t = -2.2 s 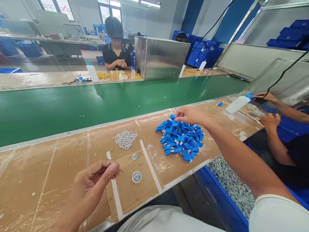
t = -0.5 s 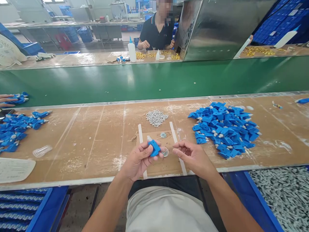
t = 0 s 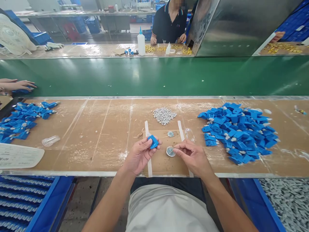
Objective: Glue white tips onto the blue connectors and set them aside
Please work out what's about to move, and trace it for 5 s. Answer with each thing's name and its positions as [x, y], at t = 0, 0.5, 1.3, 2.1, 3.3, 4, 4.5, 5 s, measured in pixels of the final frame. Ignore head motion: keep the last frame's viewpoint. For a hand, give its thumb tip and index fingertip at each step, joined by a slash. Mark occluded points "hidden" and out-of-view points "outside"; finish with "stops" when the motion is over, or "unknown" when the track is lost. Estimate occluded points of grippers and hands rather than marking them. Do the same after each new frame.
blue connector with white tip: [153, 142] [155, 144] [169, 151] [167, 152] [152, 149] [154, 149] [153, 146] [172, 143]
small grey-white tip: hidden hidden hidden hidden hidden hidden [178, 131] [187, 139]
left hand: [153, 140]/[157, 140] [154, 141]/[160, 139] [168, 146]/[174, 150] [167, 147]/[172, 150] [151, 145]/[156, 144] [152, 145]/[158, 145] [153, 142]/[157, 141] [170, 137]/[177, 139]
right hand: [173, 149]/[173, 150] [178, 147]/[179, 151] [184, 144]/[184, 144] [179, 147]/[178, 146] [165, 124]/[164, 126] [158, 125]/[159, 124] [177, 132]/[178, 130] [189, 139]/[185, 138]

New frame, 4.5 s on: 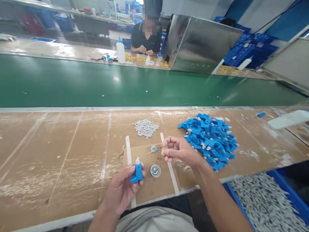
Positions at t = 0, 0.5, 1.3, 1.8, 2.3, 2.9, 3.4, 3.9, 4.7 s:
blue connector with white tip: [138, 172] [156, 168] [159, 170] [158, 168] [160, 175] [164, 173] [164, 170] [84, 140] [84, 144]
blue connector with white tip: hidden hidden hidden hidden hidden hidden hidden [182, 126] [164, 156]
small grey-white tip: [163, 151] [174, 165] [164, 166] [161, 166] [165, 172] [167, 173] hidden hidden hidden
left hand: [137, 167]/[142, 165] [156, 163]/[163, 163] [156, 169]/[162, 165] [157, 168]/[161, 164] [158, 173]/[164, 172] [161, 173]/[166, 177] [161, 172]/[161, 173] [93, 131]/[88, 135] [162, 160]/[160, 153]
right hand: [163, 153]/[163, 150] [177, 166]/[172, 163] [165, 167]/[163, 170] [162, 168]/[162, 170] [167, 175]/[168, 179] [167, 174]/[160, 161] [166, 172]/[159, 161] [184, 127]/[180, 124] [169, 167]/[170, 148]

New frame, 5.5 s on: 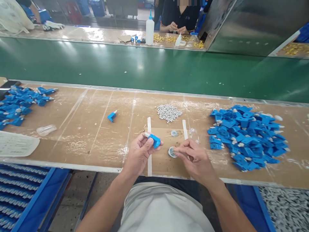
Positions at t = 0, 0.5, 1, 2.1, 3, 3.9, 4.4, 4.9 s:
blue connector with white tip: [154, 140] [170, 150] [172, 153] [164, 153] [145, 145] [154, 145] [153, 147] [155, 148]
thin wooden glue stick: [174, 151] [186, 145] [182, 147] [180, 151] [174, 150] stops
left hand: [155, 139]/[155, 137] [169, 146]/[176, 144] [172, 148]/[179, 154] [163, 149]/[171, 147] [143, 142]/[148, 139] [151, 141]/[156, 139] [152, 144]/[155, 141] [152, 144]/[156, 144]
right hand: [178, 152]/[172, 151] [195, 143]/[193, 143] [189, 147]/[187, 147] [183, 151]/[181, 152] [162, 118]/[161, 122] [161, 139]/[160, 142] [157, 142]/[157, 145] [159, 145]/[157, 138]

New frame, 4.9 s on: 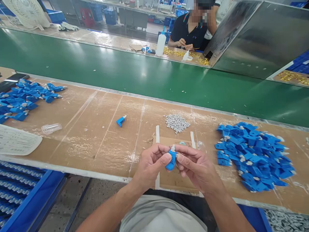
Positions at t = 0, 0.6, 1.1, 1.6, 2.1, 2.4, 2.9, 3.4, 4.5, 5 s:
blue connector with white tip: [171, 159] [121, 127] [118, 123] stops
blue connector with white tip: hidden hidden [220, 125] [227, 125] [203, 149] [172, 144] [170, 149] [173, 155] [187, 164] [187, 164]
thin wooden glue stick: [183, 161] [183, 161] [183, 161] [183, 161] [183, 161] [183, 161] [185, 162] [190, 160] [197, 159] [196, 160]
left hand: [170, 155]/[172, 155] [130, 130]/[127, 128] [166, 152]/[170, 145] [188, 159]/[192, 158] [207, 154]/[202, 142] [174, 144]/[175, 144] [171, 148]/[172, 148] [173, 151]/[177, 150] [189, 158]/[196, 164] [189, 158]/[195, 165]
right hand: [177, 156]/[172, 148] [201, 139]/[200, 140] [220, 128]/[219, 126] [233, 121]/[230, 124] [214, 148]/[211, 149] [196, 159]/[197, 162] [189, 161]/[187, 164] [197, 159]/[195, 163] [207, 161]/[207, 161] [204, 162]/[204, 163]

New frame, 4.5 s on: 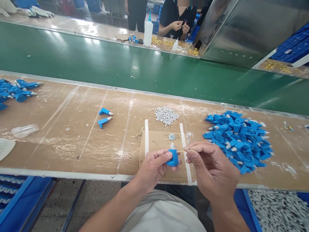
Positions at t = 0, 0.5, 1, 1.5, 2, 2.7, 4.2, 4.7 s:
blue connector with white tip: [172, 157] [172, 157] [168, 158] [159, 156] [136, 143] [143, 147] [167, 150] [169, 158]
thin wooden glue stick: [181, 151] [180, 153] [194, 150] [174, 155] [171, 154] [171, 154] hidden hidden
left hand: [174, 152]/[181, 157] [174, 151]/[180, 158] [168, 154]/[177, 155] [157, 153]/[166, 153] [137, 147]/[139, 139] [140, 146]/[145, 141] [164, 146]/[172, 142] [168, 153]/[179, 158]
right hand: [190, 153]/[190, 152] [188, 154]/[187, 155] [206, 150]/[206, 151] [178, 154]/[178, 154] [171, 126]/[169, 129] [163, 126]/[165, 128] [178, 147]/[175, 150] [183, 146]/[181, 151]

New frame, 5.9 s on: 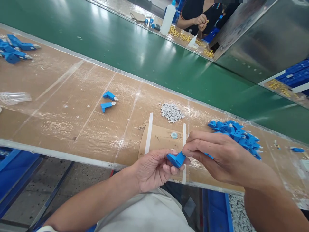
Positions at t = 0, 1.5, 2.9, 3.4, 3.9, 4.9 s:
blue connector with white tip: [176, 159] [183, 155] [111, 85] [108, 82] stops
blue connector with white tip: hidden hidden hidden [217, 115] [194, 155] [141, 138]
left hand: [178, 153]/[184, 158] [182, 147]/[187, 157] [126, 94]/[117, 80] [168, 135]/[162, 125] [193, 149]/[184, 145] [145, 135]/[138, 129]
right hand: [192, 154]/[188, 160] [193, 150]/[177, 147] [236, 125]/[232, 123] [213, 119]/[210, 117] [211, 183]/[207, 176] [169, 149]/[168, 150]

